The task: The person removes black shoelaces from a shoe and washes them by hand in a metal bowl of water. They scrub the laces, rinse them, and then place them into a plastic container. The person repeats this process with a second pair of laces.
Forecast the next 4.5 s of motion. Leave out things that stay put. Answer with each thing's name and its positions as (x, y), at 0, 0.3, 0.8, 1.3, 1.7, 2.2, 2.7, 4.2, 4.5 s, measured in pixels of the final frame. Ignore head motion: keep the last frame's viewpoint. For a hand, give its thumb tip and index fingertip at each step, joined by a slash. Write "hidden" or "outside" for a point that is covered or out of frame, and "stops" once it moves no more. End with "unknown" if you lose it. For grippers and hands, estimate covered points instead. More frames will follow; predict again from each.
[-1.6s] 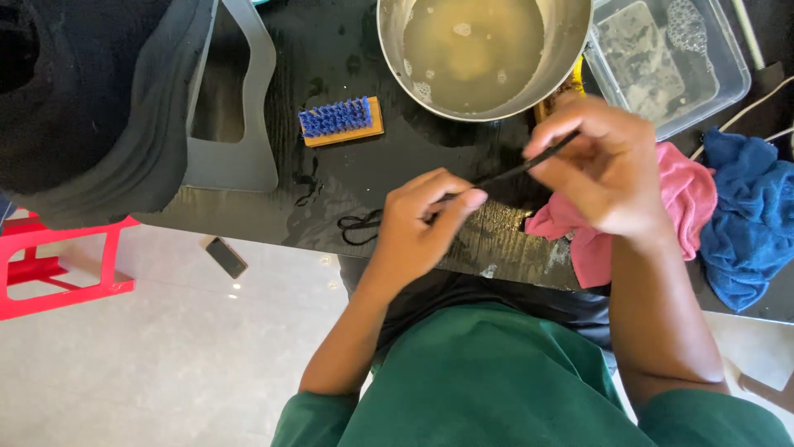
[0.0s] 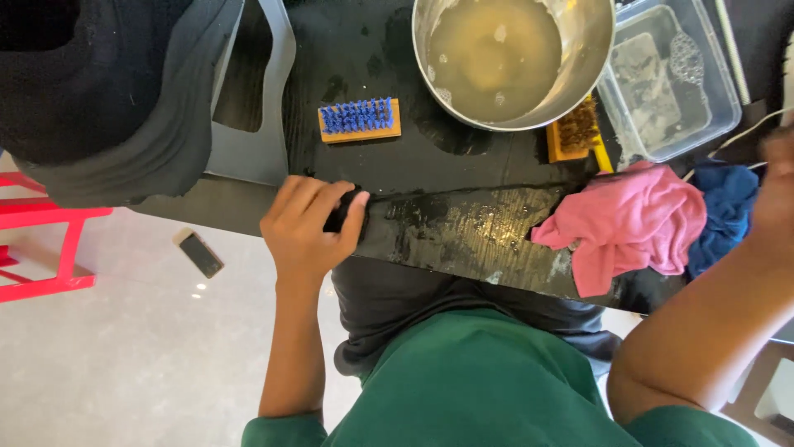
black shoelaces: (496, 189) (491, 190) (465, 212) (542, 213) (682, 175) (508, 214) (483, 214) (595, 159) (517, 182)
left hand: (358, 185)/(351, 195) (461, 274)/(453, 236) (627, 200)/(619, 196) (704, 177)/(631, 208) (652, 180)/(588, 215) (654, 204)/(588, 242) (612, 204)/(554, 236) (448, 181)/(437, 181) (723, 208)/(722, 112)
right hand: (792, 146)/(783, 133) (641, 128)/(636, 110) (630, 194)/(590, 135) (697, 153)/(712, 148) outside (699, 174)/(624, 121) (610, 164)/(662, 196) outside (705, 159)/(728, 199)

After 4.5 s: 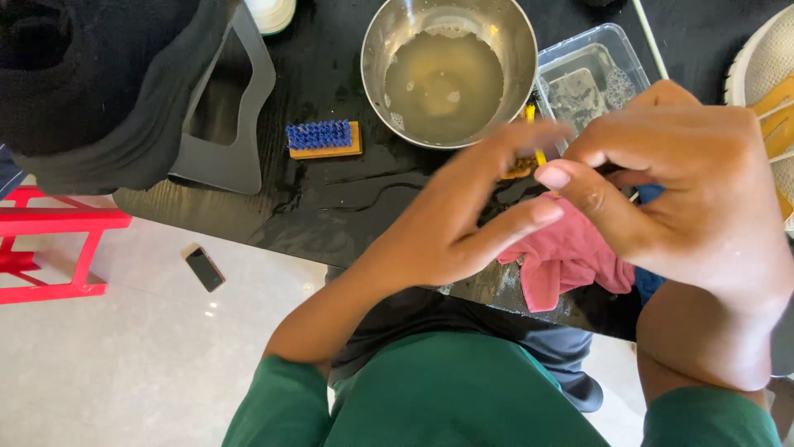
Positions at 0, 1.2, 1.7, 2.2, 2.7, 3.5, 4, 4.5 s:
black shoelaces: (403, 184) (529, 154) (543, 187) (503, 185) (430, 184) (443, 184) (438, 206) (443, 187)
left hand: (551, 204)/(570, 128) (341, 178)/(331, 225) (339, 185)/(322, 216) (332, 170)/(327, 200) (431, 192)/(433, 163) (442, 193)/(447, 185) (429, 201)/(439, 197) (435, 202)/(438, 210)

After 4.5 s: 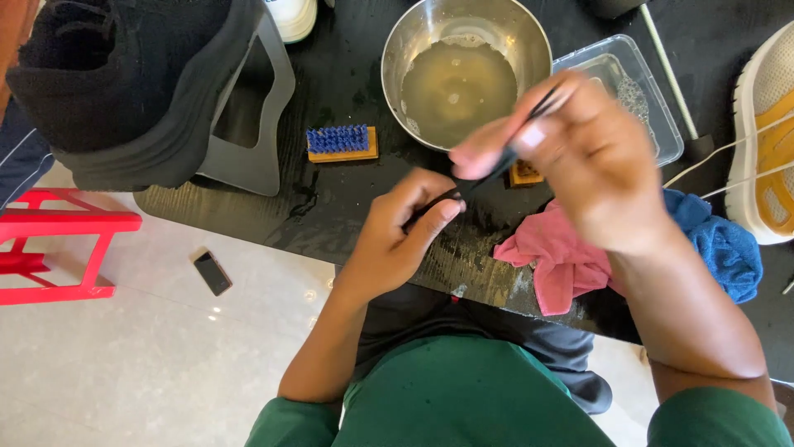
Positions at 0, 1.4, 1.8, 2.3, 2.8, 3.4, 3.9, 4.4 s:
black shoelaces: (462, 190) (540, 219) (512, 191) (401, 182) (390, 196) (394, 199) (421, 201) (422, 192)
left hand: (451, 205)/(453, 213) (510, 241)/(563, 155) (515, 219)/(522, 233) (347, 139)/(384, 146) (330, 154)/(359, 182) (313, 170)/(339, 188) (389, 198)/(388, 199) (405, 205)/(400, 193)
right hand: (525, 128)/(512, 130) (699, 222)/(693, 221) (544, 95)/(527, 98) (481, 215)/(460, 208) (444, 215)/(425, 196) (420, 215)/(438, 227) (474, 200)/(472, 199) (476, 214)/(462, 179)

